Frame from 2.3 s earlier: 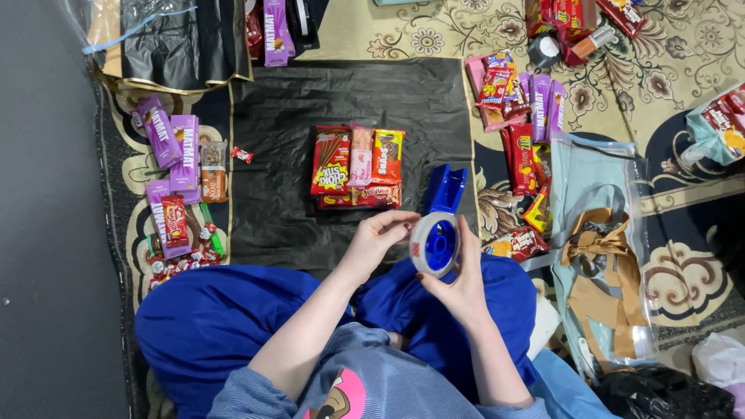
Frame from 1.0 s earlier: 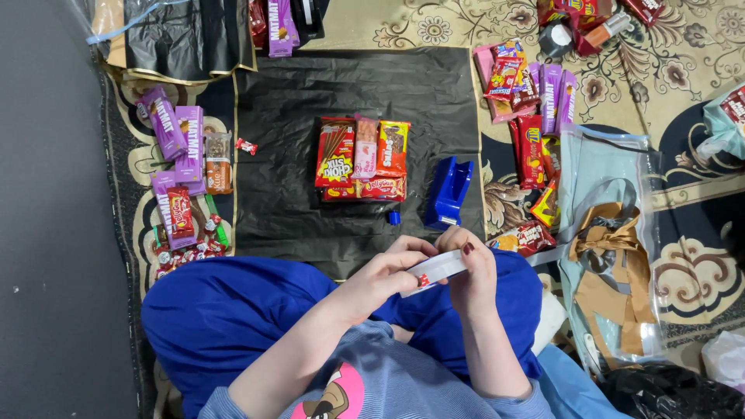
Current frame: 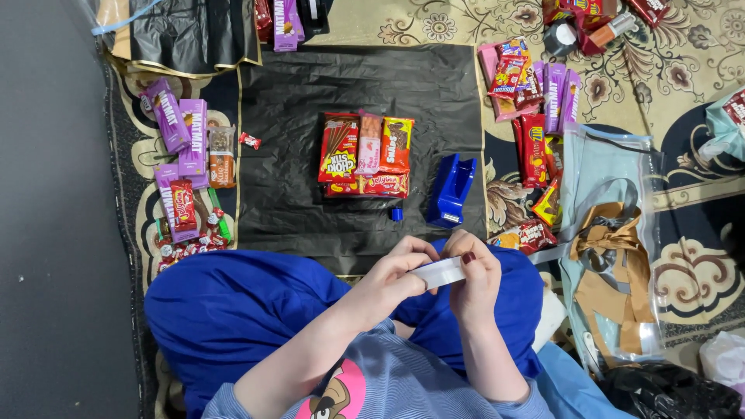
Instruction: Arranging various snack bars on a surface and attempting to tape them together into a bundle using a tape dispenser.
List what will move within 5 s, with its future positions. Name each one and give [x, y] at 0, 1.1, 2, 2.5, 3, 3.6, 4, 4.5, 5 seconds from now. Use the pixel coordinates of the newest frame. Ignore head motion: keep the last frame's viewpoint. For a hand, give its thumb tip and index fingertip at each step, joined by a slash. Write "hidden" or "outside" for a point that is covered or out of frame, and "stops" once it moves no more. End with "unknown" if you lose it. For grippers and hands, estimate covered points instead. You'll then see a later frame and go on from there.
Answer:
clear tape roll: [438, 274] [436, 267] [444, 262] [414, 260] [415, 254] [430, 253] [427, 254] [428, 257] [433, 261]
blue plastic tape hub wheel: hidden hidden [445, 270] [411, 270] [413, 264] [433, 263] [418, 244] [419, 241] hidden
left hand: [425, 288]/[438, 289] [424, 287]/[441, 276] [429, 263]/[448, 256] [415, 234]/[408, 238] [399, 214]/[415, 232] [403, 265]/[425, 247] [413, 270]/[427, 257] [417, 258]/[419, 255] [425, 270]/[424, 268]
right hand: [465, 252]/[451, 267] [462, 230]/[446, 251] [481, 220]/[454, 245] [426, 266]/[419, 261] [454, 265]/[432, 248] [472, 249]/[447, 236] [453, 260]/[441, 245] [457, 257]/[426, 243] [470, 232]/[441, 253]

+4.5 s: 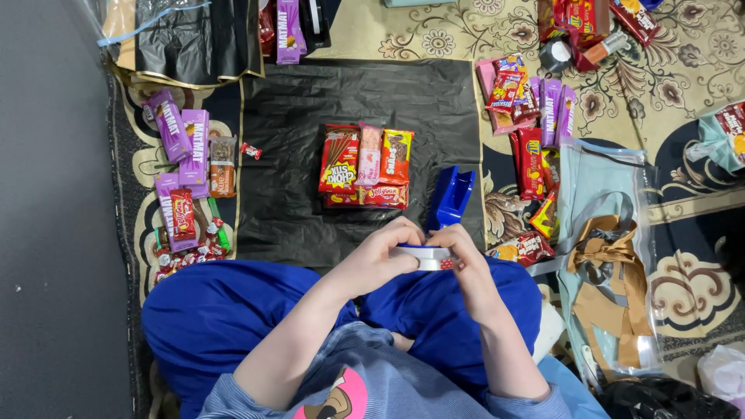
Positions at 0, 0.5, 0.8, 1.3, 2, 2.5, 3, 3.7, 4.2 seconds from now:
clear tape roll: [428, 262] [433, 265] [433, 265] [431, 262] [406, 223] [398, 223] [426, 238] [417, 263] [387, 252]
blue plastic tape hub wheel: [419, 246] hidden hidden hidden [401, 216] [396, 222] [420, 229] [411, 257] [386, 261]
left hand: [417, 263]/[419, 259] [425, 275]/[424, 273] [427, 273]/[426, 271] [431, 268]/[426, 269] [424, 249]/[409, 238] [420, 247]/[406, 250] [421, 262]/[414, 250] [413, 286]/[404, 276] [396, 269]/[390, 234]
right hand: [457, 262]/[426, 248] [470, 237]/[441, 257] [465, 237]/[441, 257] [461, 235]/[439, 256] [433, 246]/[438, 233] [432, 247]/[434, 236] [457, 238]/[456, 233] [452, 239]/[452, 235] [392, 250]/[392, 247]

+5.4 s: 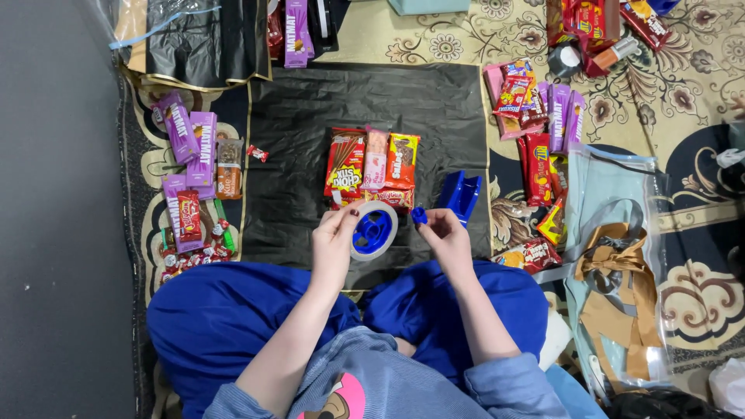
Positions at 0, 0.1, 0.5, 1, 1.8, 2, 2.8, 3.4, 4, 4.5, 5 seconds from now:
clear tape roll: [371, 230] [376, 226] [392, 222] [394, 224] [410, 253] [414, 254] [388, 239] [394, 244] [396, 249] [410, 251] [406, 248]
blue plastic tape hub wheel: [371, 230] [376, 227] [399, 226] [402, 237] [409, 254] [411, 254] [402, 243] [406, 248] [409, 254] [416, 253] [418, 253]
small blue spindle: [419, 215] [416, 225] [402, 236] [400, 243] [408, 251] [411, 253] [415, 252] [416, 259] [417, 261] [426, 266] [426, 258]
left hand: [359, 213]/[362, 200] [368, 212]/[370, 197] [393, 224]/[393, 205] [393, 236]/[398, 214] [396, 206]/[410, 211] [404, 212]/[416, 212] [408, 214]/[416, 227] [407, 218]/[414, 231] [405, 219]/[408, 233] [419, 223]/[422, 233] [413, 221]/[420, 231]
right hand: [418, 228]/[423, 217] [416, 239]/[424, 223] [401, 246]/[410, 231] [400, 251]/[407, 238] [433, 246]/[424, 231] [420, 254]/[424, 243] [412, 264]/[420, 242] [407, 271]/[416, 246] [412, 270]/[420, 252] [420, 270]/[432, 252] [421, 264]/[430, 245]

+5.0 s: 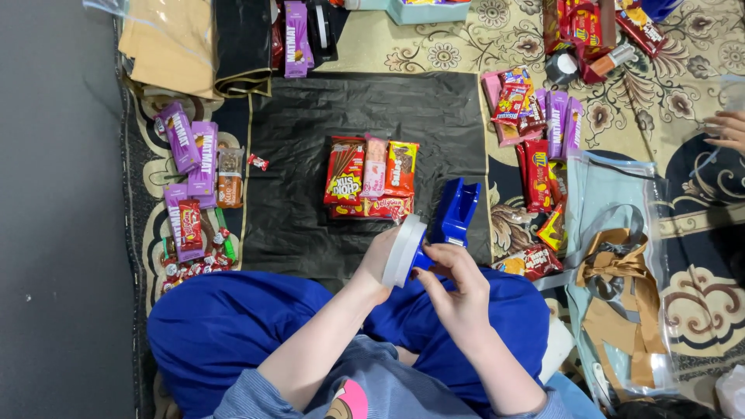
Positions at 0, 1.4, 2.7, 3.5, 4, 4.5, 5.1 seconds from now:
clear tape roll: [403, 251] [399, 256] [388, 280] [406, 281] [423, 251] [420, 247] [437, 255]
blue plastic tape hub wheel: [416, 256] [394, 255] hidden [408, 283] [423, 251] [425, 251] [436, 254]
small blue spindle: [423, 260] hidden hidden hidden [424, 250] [390, 247] [345, 244]
thin empty tape core ring: hidden hidden hidden [416, 280] hidden hidden [430, 248]
left hand: [409, 224]/[417, 234] [396, 224]/[419, 221] [398, 264]/[405, 247] [413, 255]/[405, 247] [418, 252]/[410, 234] [413, 258]/[406, 236] [412, 253]/[419, 248]
right hand: [417, 266]/[426, 247] [404, 265]/[403, 271] [397, 292]/[392, 286] [416, 251]/[414, 277] [450, 223]/[432, 228] [419, 256]/[431, 233] [425, 250]/[431, 227]

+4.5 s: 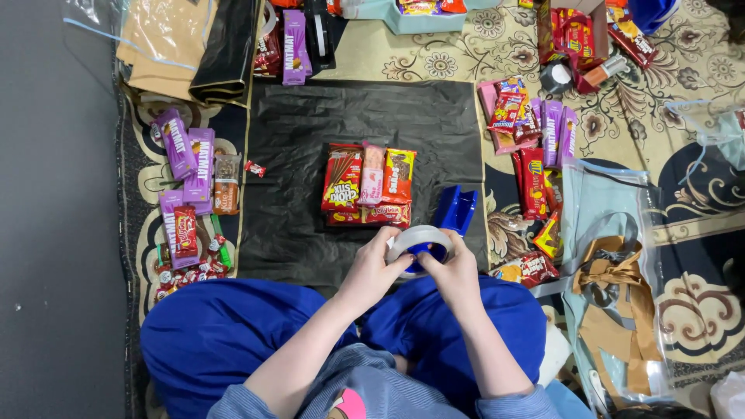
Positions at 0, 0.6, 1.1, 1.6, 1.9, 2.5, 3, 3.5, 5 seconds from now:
clear tape roll: [419, 249] [436, 258] [430, 249] [442, 258] [441, 250] [403, 267] [401, 279] stops
blue plastic tape hub wheel: [424, 254] [435, 257] [421, 245] [428, 255] [429, 249] [390, 228] [393, 250] [400, 250] [385, 233]
small blue spindle: [389, 250] [343, 247] stops
thin empty tape core ring: hidden [429, 251] [424, 246] [419, 253] [421, 245] [388, 223] [393, 246] [399, 246] [396, 236]
left hand: [412, 260]/[405, 238] [411, 255]/[418, 250] [420, 262]/[417, 259] [413, 257]/[414, 258] [412, 255]/[413, 252] [374, 225]/[376, 218] [378, 231]/[383, 228] [384, 231]/[389, 229] [408, 242]/[379, 219]
right hand: [417, 259]/[429, 236] [424, 252]/[429, 230] [441, 247]/[433, 217] [435, 262]/[439, 219] [425, 264]/[445, 214] [381, 289]/[410, 244] [419, 244]/[408, 235] [425, 238]/[412, 232] [397, 262]/[398, 251]

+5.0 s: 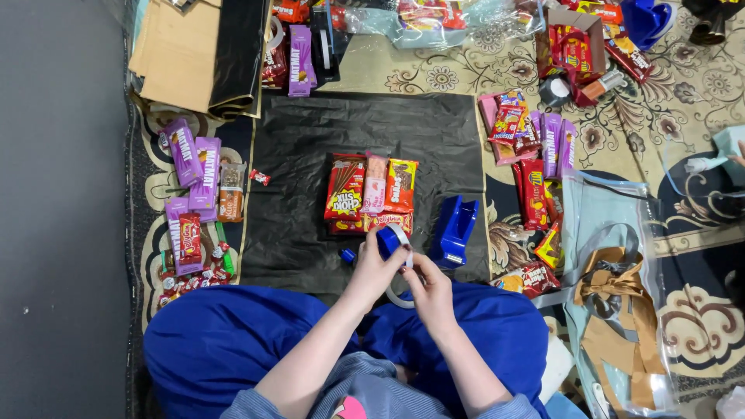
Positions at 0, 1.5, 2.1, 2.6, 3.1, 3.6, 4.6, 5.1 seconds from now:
blue plastic tape hub wheel: [389, 242] [368, 252] [322, 240] [339, 244] [347, 251] [370, 246] [396, 249] [393, 251]
small blue spindle: [347, 255] [347, 255] [347, 255] [363, 250] [380, 246] [396, 242] [406, 259] [412, 248]
thin empty tape core ring: [400, 244] [444, 239] [521, 268] stops
left hand: [412, 251]/[383, 228] [363, 229]/[371, 226] [309, 223]/[310, 222] [318, 226]/[334, 227] [333, 223]/[348, 226] [360, 221]/[373, 226] [395, 243]/[405, 226] [388, 236]/[394, 218]
right hand: [401, 271]/[402, 260] [477, 228]/[457, 225] [436, 249]/[432, 237] [380, 249]/[374, 240] [353, 279]/[353, 262] [395, 252]/[401, 231] [404, 264]/[409, 251] [414, 256]/[416, 238]

